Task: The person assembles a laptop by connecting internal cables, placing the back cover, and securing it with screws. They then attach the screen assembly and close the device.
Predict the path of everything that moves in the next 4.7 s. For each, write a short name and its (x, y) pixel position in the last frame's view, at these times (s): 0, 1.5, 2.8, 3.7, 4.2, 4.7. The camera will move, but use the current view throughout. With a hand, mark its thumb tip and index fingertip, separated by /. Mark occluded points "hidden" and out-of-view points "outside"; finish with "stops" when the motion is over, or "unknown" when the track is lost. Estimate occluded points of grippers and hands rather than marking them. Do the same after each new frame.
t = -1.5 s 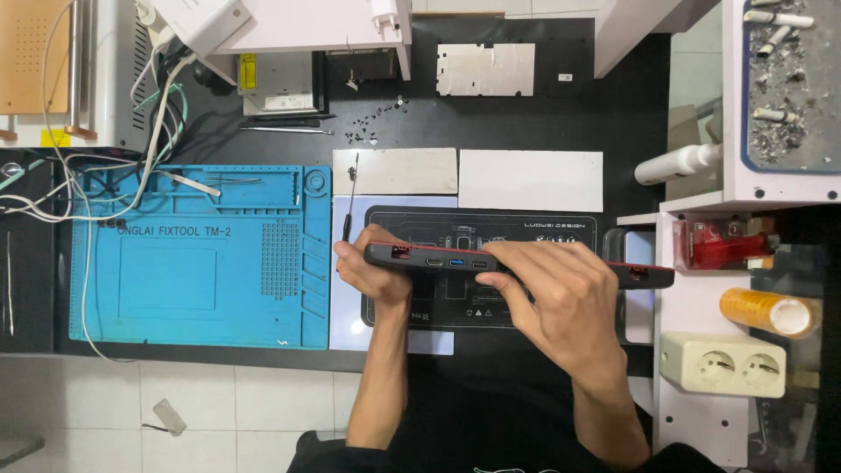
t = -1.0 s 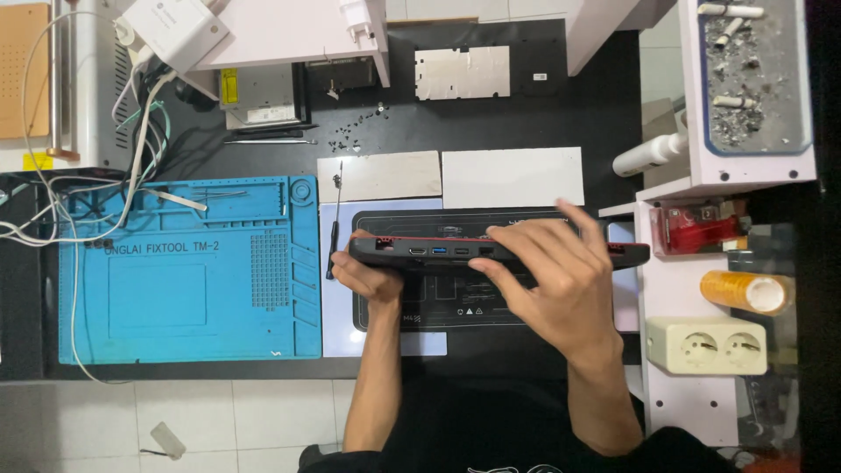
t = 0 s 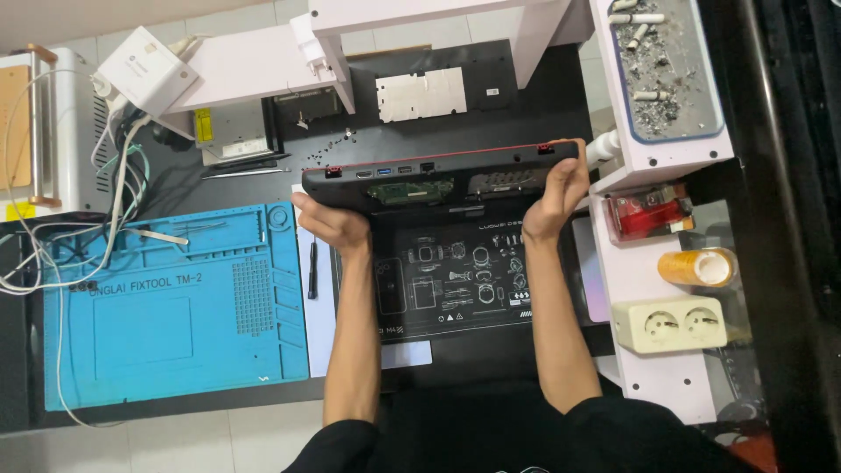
black laptop with red trim: (444, 187) (451, 181) (436, 187) (452, 166) (439, 191) (436, 187)
left hand: (296, 196)/(333, 202) (482, 171)/(447, 162) (398, 157)/(371, 173) (409, 162)/(366, 131) (320, 206)/(324, 172) (312, 199)/(327, 173)
right hand: (575, 158)/(546, 156) (576, 172)/(545, 152) (576, 174)/(538, 157) (525, 150)/(522, 130) (506, 166)/(520, 139) (496, 168)/(512, 147)

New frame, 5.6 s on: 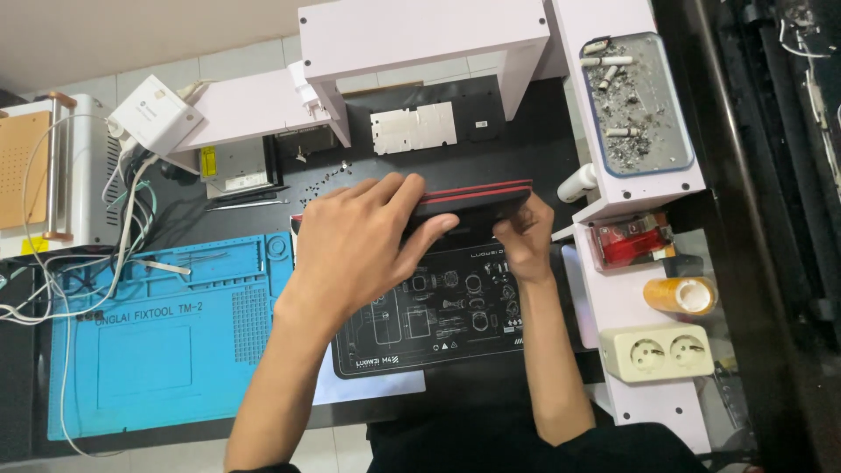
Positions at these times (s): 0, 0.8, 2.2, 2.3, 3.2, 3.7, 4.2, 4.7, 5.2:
black laptop with red trim: (427, 213) (398, 222) (416, 226) (416, 224) (419, 223) (423, 222) (424, 220) (426, 214) (426, 229)
left hand: (455, 218)/(406, 209) (335, 245)/(302, 221) (301, 235)/(307, 225) (304, 229)/(306, 222) (402, 196)/(379, 217) (467, 221)/(425, 211) (460, 221)/(423, 203) (381, 227)/(349, 210) (348, 248)/(346, 232)
right hand: (496, 224)/(491, 193) (480, 216)/(493, 177) (492, 204)/(507, 192) (491, 204)/(508, 193) (496, 206)/(509, 194) (499, 206)/(509, 194) (513, 210)/(509, 199) (515, 220)/(514, 203) (506, 223)/(504, 194)

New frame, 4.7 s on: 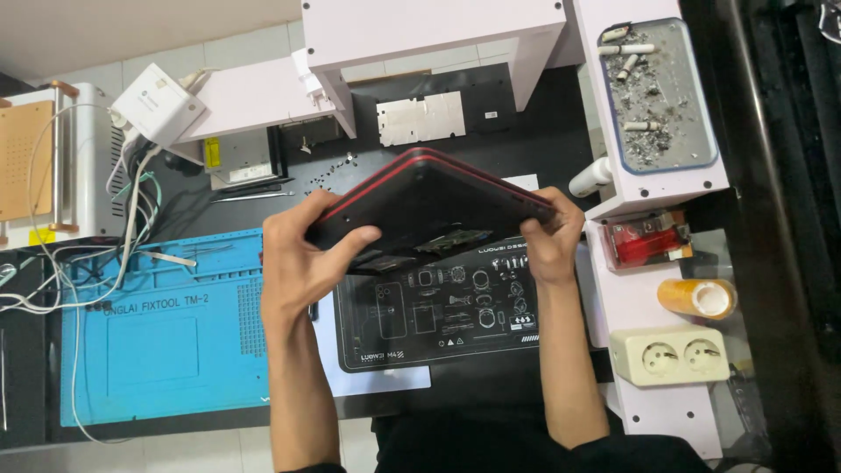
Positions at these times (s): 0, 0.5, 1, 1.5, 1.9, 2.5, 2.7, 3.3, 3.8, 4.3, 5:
black laptop with red trim: (427, 217) (424, 235) (403, 254) (333, 223) (417, 282) (423, 248) (429, 242) (432, 237) (434, 231) (436, 227) (437, 236)
left hand: (379, 233)/(346, 214) (345, 253)/(345, 234) (317, 272)/(315, 241) (167, 275)/(202, 247) (314, 288)/(319, 285) (343, 267)/(343, 271) (354, 260)/(342, 256) (382, 258)/(343, 249) (392, 256)/(347, 246) (390, 256)/(351, 244) (419, 148)/(409, 115)
right hand: (520, 223)/(519, 203) (510, 232)/(507, 199) (479, 240)/(482, 204) (501, 215)/(472, 208) (525, 231)/(507, 227) (502, 245)/(508, 218) (509, 242)/(520, 216) (505, 245)/(528, 212) (507, 244)/(529, 205) (511, 238)/(529, 209) (512, 241)/(529, 212)

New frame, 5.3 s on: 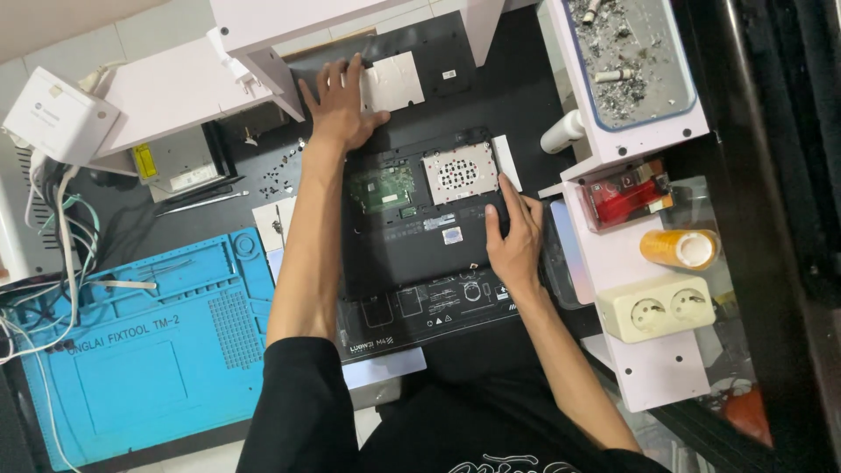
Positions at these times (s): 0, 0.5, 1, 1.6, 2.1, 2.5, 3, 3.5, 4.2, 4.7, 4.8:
black cover panel with foil lining: (398, 76) (388, 70) (421, 178) stops
left hand: (388, 120)/(353, 53) (370, 121)/(359, 102) (387, 202)/(387, 198) (351, 189)/(332, 164) (355, 191)/(341, 166) (355, 192)/(347, 169) (373, 193)/(355, 168) (391, 207)/(358, 168) (395, 208)/(368, 169) (395, 221)/(357, 187) (397, 238)/(359, 203)
right hand: (490, 209)/(505, 175) (486, 206)/(500, 172) (508, 171)/(497, 148) (481, 171)/(498, 142) (482, 174)/(494, 145) (483, 177)/(489, 134) (481, 175)/(486, 135) (469, 176)/(485, 133) (452, 194)/(489, 135) stops

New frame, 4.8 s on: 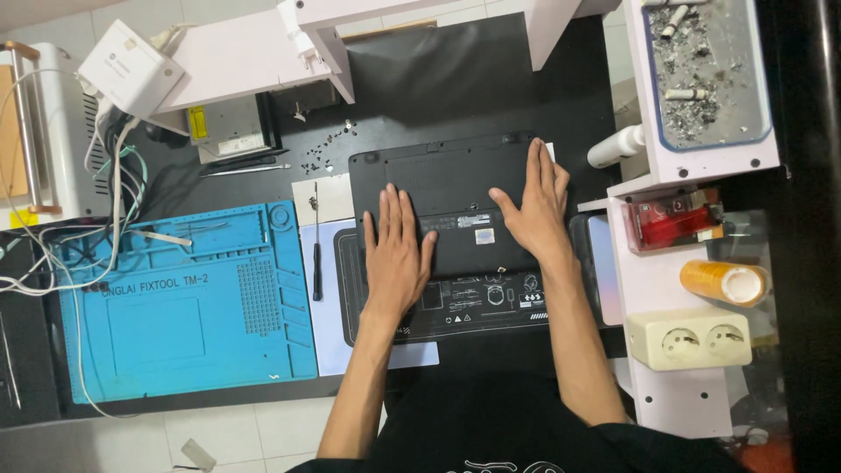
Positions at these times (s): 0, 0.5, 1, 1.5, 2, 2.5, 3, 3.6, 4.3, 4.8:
left hand: (431, 234)/(399, 194) (432, 251)/(398, 212) (429, 251)/(401, 214) (439, 236)/(406, 197) (462, 209)/(441, 163) (492, 206)/(484, 156) (503, 202)/(507, 156) (523, 202)/(533, 155) (450, 218)/(438, 176) (384, 224)/(358, 192)
right hand: (493, 196)/(538, 141) (493, 197)/(538, 143) (494, 197)/(540, 141) (495, 198)/(541, 142) (495, 198)/(543, 143) (498, 196)/(544, 142) (504, 193)/(547, 140) (525, 223)/(539, 200) (498, 215)/(498, 178) (489, 210)/(512, 166)

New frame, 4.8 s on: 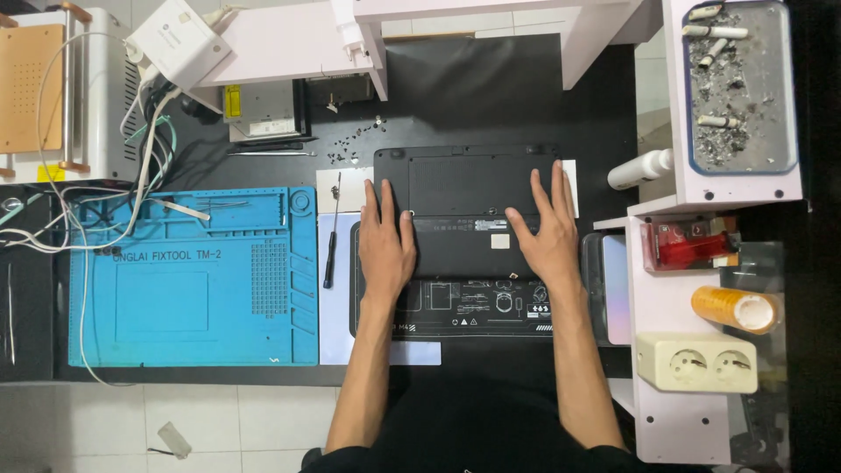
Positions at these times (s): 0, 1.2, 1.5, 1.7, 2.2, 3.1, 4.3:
black laptop with red trim: (468, 212) (468, 212) (468, 212) (468, 212) (469, 202) (469, 161) (438, 168)
left hand: (405, 214)/(383, 180) (408, 209)/(387, 177) (411, 210)/(387, 176) (411, 210)/(387, 176) (410, 209)/(388, 177) (423, 161)/(408, 131) outside
right hand: (508, 212)/(536, 171) (517, 209)/(538, 170) (516, 210)/(539, 170) (516, 210)/(541, 171) (539, 214)/(564, 169) (549, 162)/(568, 125) outside

